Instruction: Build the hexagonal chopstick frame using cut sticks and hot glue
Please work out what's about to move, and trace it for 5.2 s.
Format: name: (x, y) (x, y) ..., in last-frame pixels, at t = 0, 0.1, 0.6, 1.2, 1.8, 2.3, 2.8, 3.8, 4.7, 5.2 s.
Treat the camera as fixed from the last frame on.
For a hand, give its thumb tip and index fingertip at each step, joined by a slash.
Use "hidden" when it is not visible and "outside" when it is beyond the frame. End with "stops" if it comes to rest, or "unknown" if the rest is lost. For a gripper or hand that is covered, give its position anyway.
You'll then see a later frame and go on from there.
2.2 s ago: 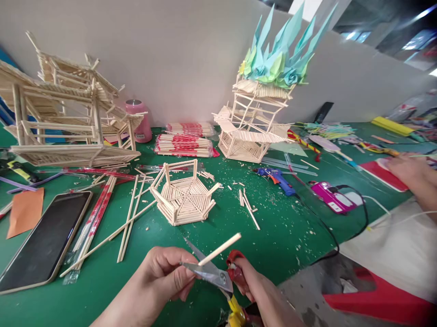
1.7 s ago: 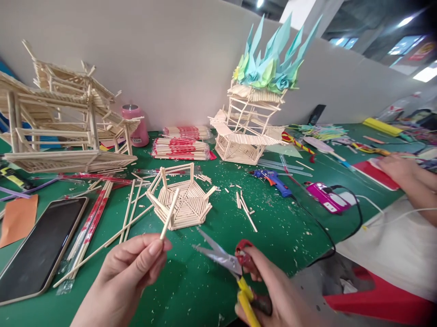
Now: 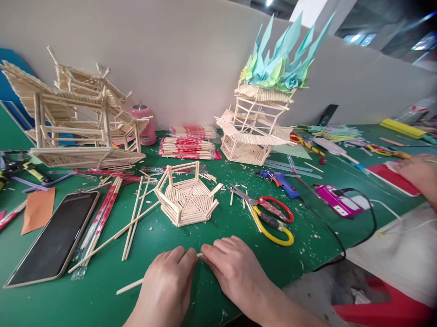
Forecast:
short wooden stick piece: hidden hidden hidden hidden (209, 249) (206, 251) (192, 221) (190, 204) stops
long wooden chopstick: (140, 282) (139, 285) (112, 319) (105, 287) (125, 272) stops
left hand: (185, 260)/(192, 269) (187, 260)/(194, 269) (179, 297)/(185, 316) (158, 262)/(165, 265) (197, 242)/(198, 255) (195, 249)/(192, 260) (183, 224)/(174, 213) (188, 210)/(189, 205) (189, 205)/(190, 205) (188, 204)/(187, 208)
right hand: (205, 252)/(204, 261) (204, 253)/(203, 262) (200, 292)/(208, 309) (204, 241)/(197, 247) (196, 251)/(196, 242) (206, 253)/(205, 246) (211, 223)/(203, 222) (201, 205)/(194, 205) (201, 198)/(194, 197) (200, 200)/(193, 201)

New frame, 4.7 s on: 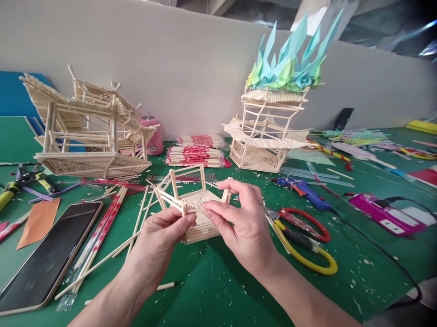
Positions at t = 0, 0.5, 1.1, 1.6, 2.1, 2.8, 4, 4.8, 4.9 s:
short wooden stick piece: (198, 209) (199, 210) (207, 213) (209, 212) (208, 221) (214, 248) (209, 227) stops
left hand: (198, 215)/(199, 216) (197, 214)/(195, 219) (195, 216)/(193, 218) (197, 217)/(196, 219) (202, 229)/(198, 227) (221, 251)/(225, 253) (205, 229)/(202, 227) (198, 229)/(197, 228) (197, 230)/(196, 227)
right hand: (213, 207)/(204, 206) (211, 209)/(203, 210) (221, 215)/(224, 190) (218, 208)/(217, 213) (217, 211)/(214, 213) (234, 235)/(231, 241) (220, 219)/(216, 232) (224, 233)/(230, 242) (229, 231)/(234, 226)

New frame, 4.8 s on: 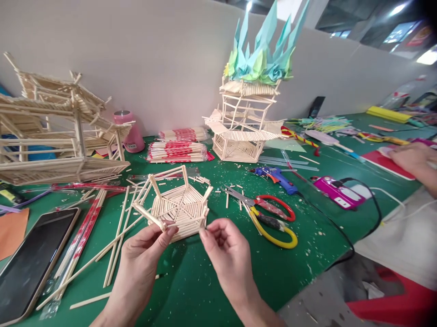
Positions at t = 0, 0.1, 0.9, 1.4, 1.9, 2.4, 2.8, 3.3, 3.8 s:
short wooden stick piece: (187, 223) (186, 223) (184, 222) (182, 204) (175, 193) (172, 191) stops
left hand: (176, 227)/(176, 225) (175, 227)/(175, 224) (173, 226)/(175, 220) (170, 209)/(173, 216) (167, 192)/(170, 206) (171, 195)/(172, 204) (169, 195)/(169, 207) stops
right hand: (200, 227)/(207, 233) (205, 224)/(211, 219) (199, 220)/(196, 219) (195, 212)/(194, 200) (182, 199)/(176, 207) (175, 187)/(180, 208) stops

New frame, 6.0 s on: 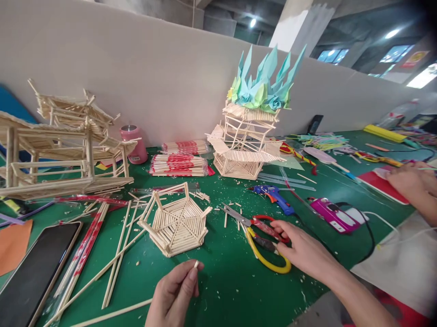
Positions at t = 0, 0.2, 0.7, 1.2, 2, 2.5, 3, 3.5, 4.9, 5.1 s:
scissors with red and yellow handles: (251, 225) (246, 227) (248, 235) (262, 233) (245, 310) (228, 303) (224, 301) (223, 311) (221, 309) (223, 312)
short wooden stick piece: (196, 266) (195, 271) (189, 269) (189, 273) (186, 278) (187, 285) (187, 284) (187, 288) (191, 289) (192, 296)
left hand: (199, 269)/(203, 269) (198, 272)/(204, 273) (191, 271)/(199, 277) (190, 272)/(201, 280) (187, 282)/(196, 284) (188, 293)/(197, 287) (188, 290)/(200, 293) (184, 297)/(199, 299) (190, 295)/(203, 296) (192, 300)/(205, 303)
right hand: (279, 242)/(270, 229) (271, 244)/(260, 228) (256, 247)/(257, 232) (268, 244)/(267, 235) outside/(242, 283) outside/(236, 286) outside/(232, 292) outside/(231, 315) outside/(226, 300) outside/(231, 310)

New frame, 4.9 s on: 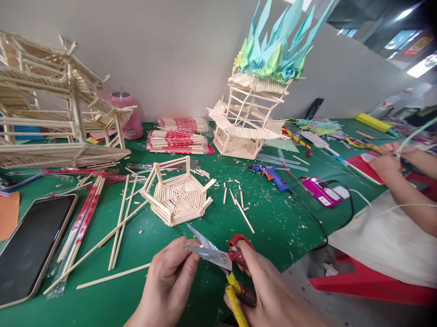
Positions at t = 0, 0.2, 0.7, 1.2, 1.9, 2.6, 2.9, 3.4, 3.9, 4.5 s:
scissors with red and yellow handles: (227, 263) (230, 265) (228, 263) (232, 268) (234, 276) (232, 266) (230, 265) (227, 267) stops
short wooden stick piece: (199, 249) (201, 253) (201, 248) (204, 254) (208, 263) (203, 253) (202, 248) (201, 249) (203, 253) (199, 246)
left hand: (199, 254)/(212, 254) (202, 257)/(215, 258) (205, 254)/(212, 257) (206, 257)/(213, 261) (206, 265)/(211, 271) (202, 257)/(208, 256) (203, 254)/(209, 258) (199, 255)/(212, 254) (201, 258)/(214, 264) (199, 253)/(211, 260)
right hand: (239, 293)/(228, 258) (243, 293)/(233, 266) (239, 291)/(233, 263) (242, 300)/(231, 270) (245, 307)/(234, 269) (241, 293)/(238, 269) (241, 295)/(237, 268) (236, 297)/(230, 266) (238, 304)/(232, 268) (235, 297)/(228, 261)

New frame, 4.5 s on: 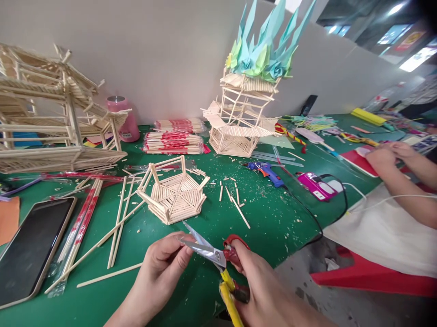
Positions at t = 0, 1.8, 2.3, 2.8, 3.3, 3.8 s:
scissors with red and yellow handles: (222, 261) hidden (232, 254) (225, 258) (225, 261) (224, 264)
short wooden stick piece: (193, 240) (193, 252) (196, 249) (189, 237) (192, 242) (193, 245)
left hand: (193, 246)/(205, 252) (186, 259)/(197, 261) (190, 253)/(198, 256) (189, 241)/(196, 249) (189, 246)/(198, 251) (191, 246)/(199, 258)

